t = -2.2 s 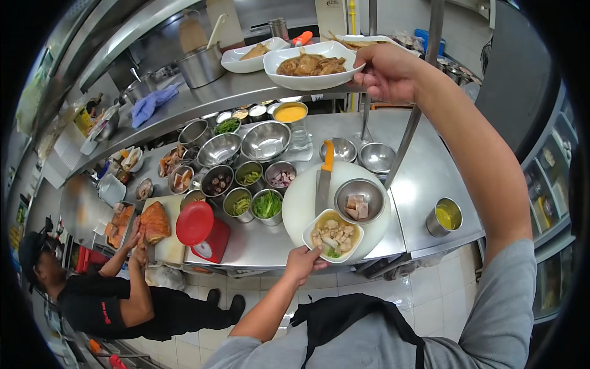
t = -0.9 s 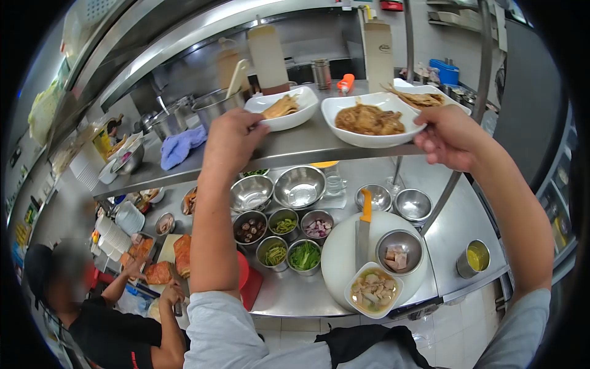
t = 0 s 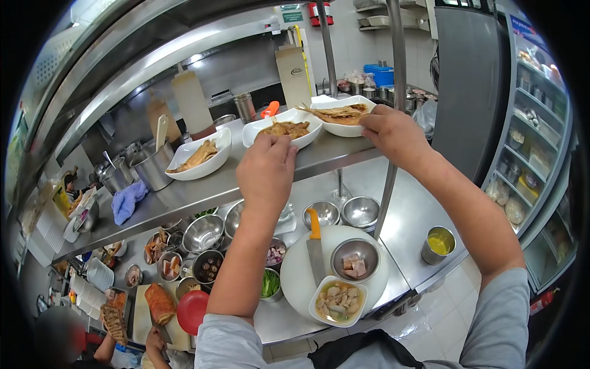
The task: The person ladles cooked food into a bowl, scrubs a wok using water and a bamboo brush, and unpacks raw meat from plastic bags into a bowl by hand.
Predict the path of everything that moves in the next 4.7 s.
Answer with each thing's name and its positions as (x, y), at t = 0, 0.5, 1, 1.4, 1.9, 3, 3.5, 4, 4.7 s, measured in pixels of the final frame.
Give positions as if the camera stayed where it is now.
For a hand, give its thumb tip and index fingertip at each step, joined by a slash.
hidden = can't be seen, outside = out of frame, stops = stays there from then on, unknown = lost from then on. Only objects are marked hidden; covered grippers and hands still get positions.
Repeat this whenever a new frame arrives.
square white bowl of meat in broth: (338, 302) (338, 302) (340, 299) (373, 299) (450, 253) (465, 161) (428, 142) (380, 122) (319, 151)
left hand: (293, 148)/(287, 138) (286, 236)/(281, 223) (314, 305)/(319, 309) (343, 316)/(347, 316) (429, 269)/(427, 270) (462, 174)/(461, 175) (426, 152)/(424, 154) (380, 131)/(380, 133) (327, 160)/(324, 162)
right hand: (368, 133)/(365, 124) (334, 71)/(331, 53) (449, 186)/(449, 175) (498, 309)/(498, 309) (508, 237)/(507, 235) (488, 176)/(486, 174) (464, 163)/(464, 166) (442, 161)/(443, 163) (358, 122)/(355, 121)

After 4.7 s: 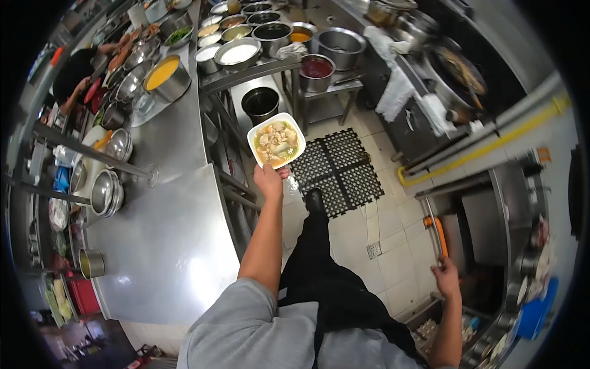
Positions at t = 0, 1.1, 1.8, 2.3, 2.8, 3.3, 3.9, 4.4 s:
square white bowl of meat in broth: (277, 141) (208, 163) hidden hidden hidden hidden hidden hidden
steel ladle with wooden handle: (468, 81) (468, 81) (467, 74) (471, 46) (453, 36) (450, 25) (450, 18) (470, 58)
left hand: (266, 165)/(271, 160) (219, 166)/(223, 167) (353, 88)/(350, 92) (386, 46)/(382, 49) (387, 27)/(386, 31) (390, 33)/(390, 38) (402, 100)/(401, 106) (410, 113)/(413, 119)
right hand: (433, 269)/(441, 258) (409, 138)/(412, 135) (476, 85)/(487, 93) (473, 52)/(472, 54) (455, 30)/(453, 30) (449, 28)/(452, 30) (457, 17)/(454, 18) (473, 62)/(474, 64)

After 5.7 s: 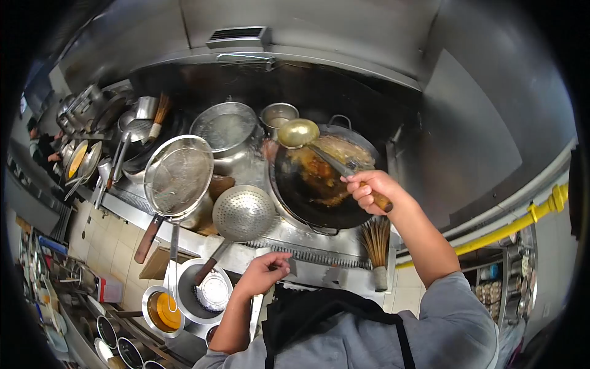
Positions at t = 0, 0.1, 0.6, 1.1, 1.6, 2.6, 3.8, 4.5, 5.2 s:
steel ladle with wooden handle: (331, 160) (346, 179) (335, 202) (314, 207) (306, 203) (310, 210) (312, 204) (308, 196) (299, 187)
bamboo wok brush: (378, 252) (378, 252) (378, 252) (337, 185) (322, 162) (336, 164) (342, 175) (359, 161) (360, 166)
left hand: (288, 271)/(291, 258) (309, 267)/(313, 257) (315, 214)/(338, 224) (302, 224)/(313, 226) (297, 227)/(308, 228) (293, 233)/(303, 236) (297, 222)/(301, 232) (283, 230)/(286, 209) (275, 214)/(270, 204)
right hand: (350, 176)/(350, 180) (355, 196)/(361, 198) (375, 279)/(386, 269) (362, 193)/(359, 178) (344, 167)/(341, 159) (360, 168)/(360, 166) (366, 189)/(364, 177) (379, 176)/(377, 171) (374, 193)/(375, 176)

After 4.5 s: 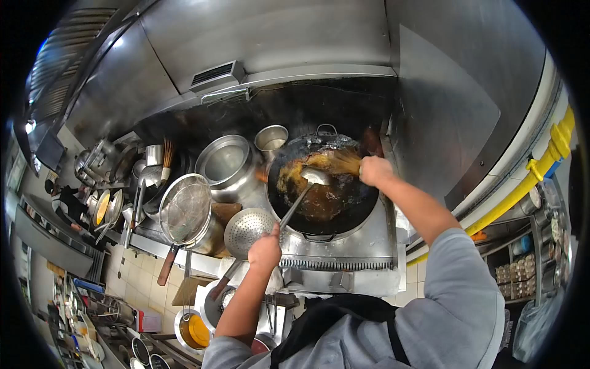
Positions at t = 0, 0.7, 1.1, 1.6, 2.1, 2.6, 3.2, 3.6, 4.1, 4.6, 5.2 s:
steel ladle with wooden handle: (293, 208) (289, 202) (289, 205) (287, 210) (286, 211) (284, 203) (237, 222) (245, 237) (248, 243) stops
bamboo wok brush: (345, 164) (344, 168) (332, 186) (343, 160) (334, 181) (350, 163) (303, 178) (306, 205) (296, 184) (296, 163) (316, 163)
left hand: (272, 243)/(275, 224) (269, 230)/(265, 221) (270, 230)/(273, 237) (262, 241)/(254, 235) (263, 237)/(254, 234) (260, 231)/(250, 229) (237, 260)/(237, 265) (244, 268)/(242, 271) (289, 246)/(282, 233) (325, 231)/(319, 238) (324, 232)/(317, 239)
right hand: (361, 175)/(360, 171) (357, 193)/(357, 176) (356, 203)/(353, 192) (354, 172)/(353, 161) (361, 192)/(363, 179) (361, 179)/(362, 169) (325, 189)/(323, 184) (324, 210)/(322, 199) (308, 192)/(309, 185) (304, 179)/(307, 169) (335, 173)/(338, 170)

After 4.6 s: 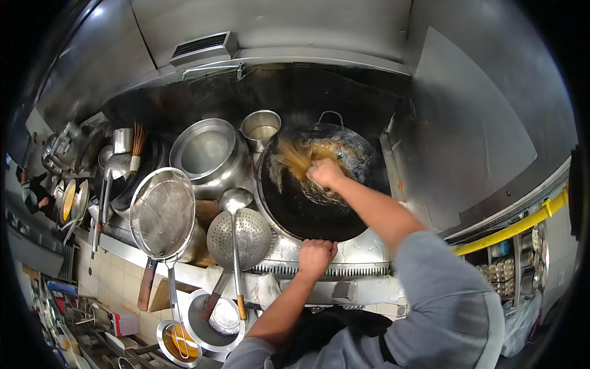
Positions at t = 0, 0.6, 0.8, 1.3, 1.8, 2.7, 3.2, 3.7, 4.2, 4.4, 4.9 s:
bamboo wok brush: (298, 160) (321, 161) (352, 179) (338, 148) (318, 177) (285, 179) (292, 177) (321, 187) (318, 188) (370, 173) (393, 176)
large black wok: (320, 184) (323, 182) (324, 183) (323, 184) (323, 183) (321, 184) (321, 184) (322, 182) (318, 202) (314, 211) (328, 214)
left hand: (335, 243)/(328, 251) (334, 244)/(326, 252) (334, 245)/(325, 253) (334, 244)/(325, 251) (335, 245)/(325, 252) (334, 246)/(327, 252) (335, 247)/(327, 252) (329, 242)/(320, 251) (325, 264)/(316, 271) (324, 283)/(317, 288) (343, 294)/(336, 299)
right hand: (308, 180)/(309, 167) (344, 175)/(345, 171) (377, 182)/(377, 177) (355, 155)/(360, 152) (342, 185)/(341, 178) (305, 193)/(300, 173) (306, 194)/(305, 186) (344, 196)/(344, 189) (343, 200)/(338, 182) (389, 193)/(386, 175) (408, 194)/(408, 176)

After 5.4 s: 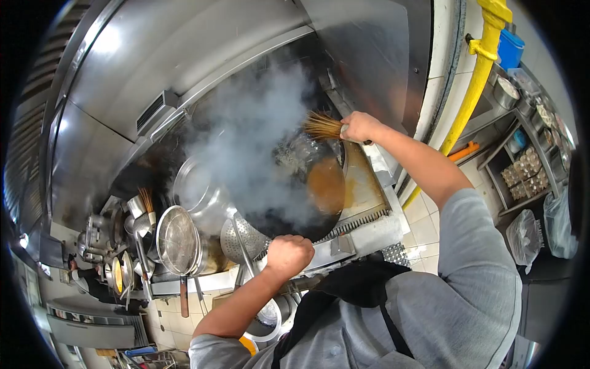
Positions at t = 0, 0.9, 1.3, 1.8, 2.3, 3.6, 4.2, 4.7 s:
steel ladle with wooden handle: (244, 254) (244, 254) (244, 254) (244, 254) (244, 241) (224, 165) (274, 148) (205, 191)
bamboo wok brush: (327, 128) (361, 150) (373, 188) (367, 197) stops
large black wok: (285, 185) (279, 189) (281, 172) (284, 163) stops
left hand: (310, 246)/(303, 252) (288, 246)/(282, 251) (298, 224)/(296, 229) (283, 225)/(272, 219) (253, 289)/(261, 286) (287, 294)/(281, 286) (294, 301)/(290, 295) (266, 315)/(263, 309)
right hand: (344, 136)/(343, 120) (365, 175)/(372, 161) (373, 220)/(383, 198) (362, 224)/(361, 201) (246, 271)/(247, 256) (227, 172)/(221, 190) (292, 181)/(295, 178) (194, 208)/(195, 207)

